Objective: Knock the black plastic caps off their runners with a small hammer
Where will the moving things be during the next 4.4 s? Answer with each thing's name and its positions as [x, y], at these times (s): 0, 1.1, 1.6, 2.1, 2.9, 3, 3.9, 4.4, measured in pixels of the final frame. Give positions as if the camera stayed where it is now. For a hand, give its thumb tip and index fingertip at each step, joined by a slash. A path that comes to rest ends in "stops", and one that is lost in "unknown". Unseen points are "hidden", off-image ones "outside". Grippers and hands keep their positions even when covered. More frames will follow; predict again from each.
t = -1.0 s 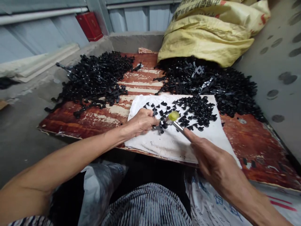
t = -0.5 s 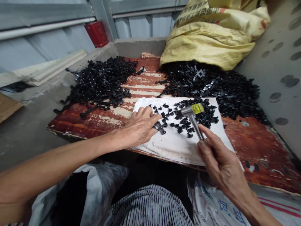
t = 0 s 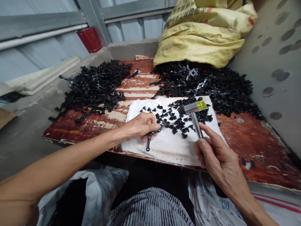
small hammer with yellow and black head: [199, 132] [177, 129] [199, 131] [199, 130] [199, 131] [199, 131] [194, 133] [187, 128]
black plastic branched runner: [150, 134] [164, 150] [162, 135] stops
left hand: [160, 127]/[155, 128] [167, 140]/[164, 143] [162, 127]/[161, 131] stops
right hand: [201, 141]/[195, 125] [168, 132]/[169, 134] [191, 132]/[190, 132] [191, 134]/[191, 131] [192, 133]/[191, 131] [192, 133]/[191, 131] [194, 139]/[187, 129] [198, 145]/[185, 124]

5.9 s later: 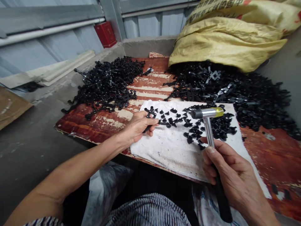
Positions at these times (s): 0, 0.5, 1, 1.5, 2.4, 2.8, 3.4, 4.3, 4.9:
small hammer with yellow and black head: [211, 143] [213, 143] [213, 144] [212, 144] [196, 136] [199, 133] [197, 132] [193, 131] [181, 127]
black plastic branched runner: [152, 119] [155, 119] [156, 119] [156, 119] [156, 118] [154, 119] [155, 121] [166, 135] [164, 142]
left hand: [158, 120]/[152, 118] [161, 121]/[156, 119] [161, 121]/[156, 119] [161, 121]/[156, 119] [162, 121]/[157, 118] [162, 122]/[156, 119] [162, 122]/[157, 120] [170, 138]/[173, 144] [158, 141]/[152, 138]
right hand: [206, 145]/[202, 142] [206, 146]/[201, 142] [207, 146]/[202, 142] [208, 146]/[202, 143] [203, 150]/[191, 128] [207, 150]/[195, 124] [202, 150]/[188, 126] [179, 128]/[189, 135] [168, 128]/[176, 126]

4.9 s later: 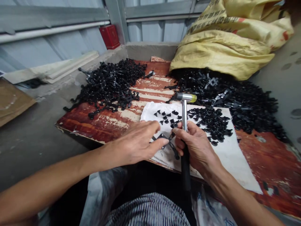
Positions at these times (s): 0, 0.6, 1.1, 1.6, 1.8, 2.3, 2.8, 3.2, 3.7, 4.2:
small hammer with yellow and black head: [185, 127] [182, 131] [177, 127] [185, 127] [186, 139] [191, 139] [191, 139] [191, 140] [185, 134] [187, 124]
black plastic branched runner: [168, 140] [148, 130] [141, 127] [145, 121] [147, 121] stops
left hand: [163, 139]/[157, 137] [152, 131]/[146, 135] [147, 123]/[142, 129] [152, 120]/[148, 120] [154, 119]/[151, 119] [153, 118]/[152, 120] [153, 119]/[152, 120] [154, 120]/[151, 120] stops
right hand: [172, 127]/[180, 126] [186, 137]/[178, 126] [181, 131]/[173, 123] [184, 132]/[179, 123] [186, 141]/[182, 134] [191, 140]/[188, 133] [190, 141]/[186, 133] [190, 141]/[187, 133] [187, 142]/[179, 126] [191, 137]/[183, 115]

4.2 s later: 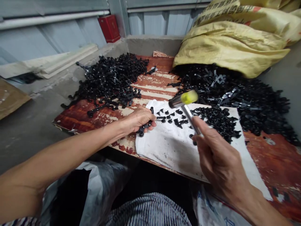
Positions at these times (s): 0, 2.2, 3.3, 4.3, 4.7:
small hammer with yellow and black head: [195, 126] hidden [245, 150] [245, 145] [244, 145]
black plastic branched runner: hidden hidden [215, 133] [156, 114] [151, 107]
left hand: [154, 121]/[152, 120] [188, 96]/[187, 92] [231, 124]/[213, 132] [164, 108]/[157, 115] [156, 102]/[152, 107]

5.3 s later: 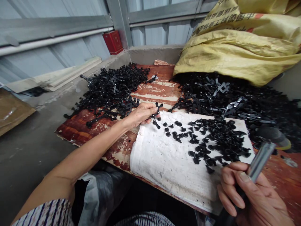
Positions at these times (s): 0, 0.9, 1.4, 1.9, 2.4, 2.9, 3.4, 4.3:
small hammer with yellow and black head: [253, 174] [252, 170] [252, 170] [252, 169] [219, 164] [173, 125] [169, 124] [164, 134]
black plastic branched runner: [156, 114] [147, 128] [147, 128] [147, 128] [146, 127] [146, 127] [145, 127] [147, 150]
left hand: [159, 109]/[157, 114] [152, 123]/[149, 127] [151, 123]/[149, 128] [151, 123]/[149, 128] [149, 122]/[146, 127] [148, 123]/[144, 127] [148, 124]/[144, 128] [154, 146]/[149, 142]
right hand: [234, 169]/[231, 166] [230, 170]/[230, 166] [229, 169]/[229, 165] [229, 170]/[228, 166] [210, 166]/[205, 159] [177, 140]/[168, 117] [173, 139]/[164, 118] [150, 135]/[161, 140]

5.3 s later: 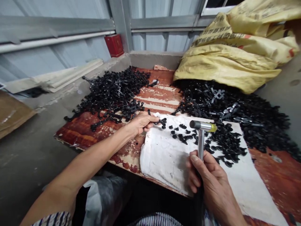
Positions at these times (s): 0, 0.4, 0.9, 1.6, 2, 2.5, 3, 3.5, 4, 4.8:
small hammer with yellow and black head: [200, 154] [200, 154] [200, 153] [187, 133] [190, 127] [195, 118] [182, 124] [178, 123] [208, 161] [209, 160]
black plastic branched runner: [154, 121] [155, 121] [156, 120] [158, 119] [157, 120] [157, 120] [156, 121] [157, 120] [164, 129] [165, 128]
left hand: [160, 120]/[156, 120] [161, 119]/[157, 118] [161, 118]/[158, 118] [161, 119]/[159, 118] [160, 119]/[158, 119] [160, 118]/[158, 119] [160, 119]/[157, 120] [161, 119]/[158, 119] [169, 129]/[165, 135] [167, 126]/[165, 132]
right hand: [191, 153]/[191, 158] [191, 152]/[191, 156] [191, 152]/[190, 155] [192, 144]/[184, 128] unknown

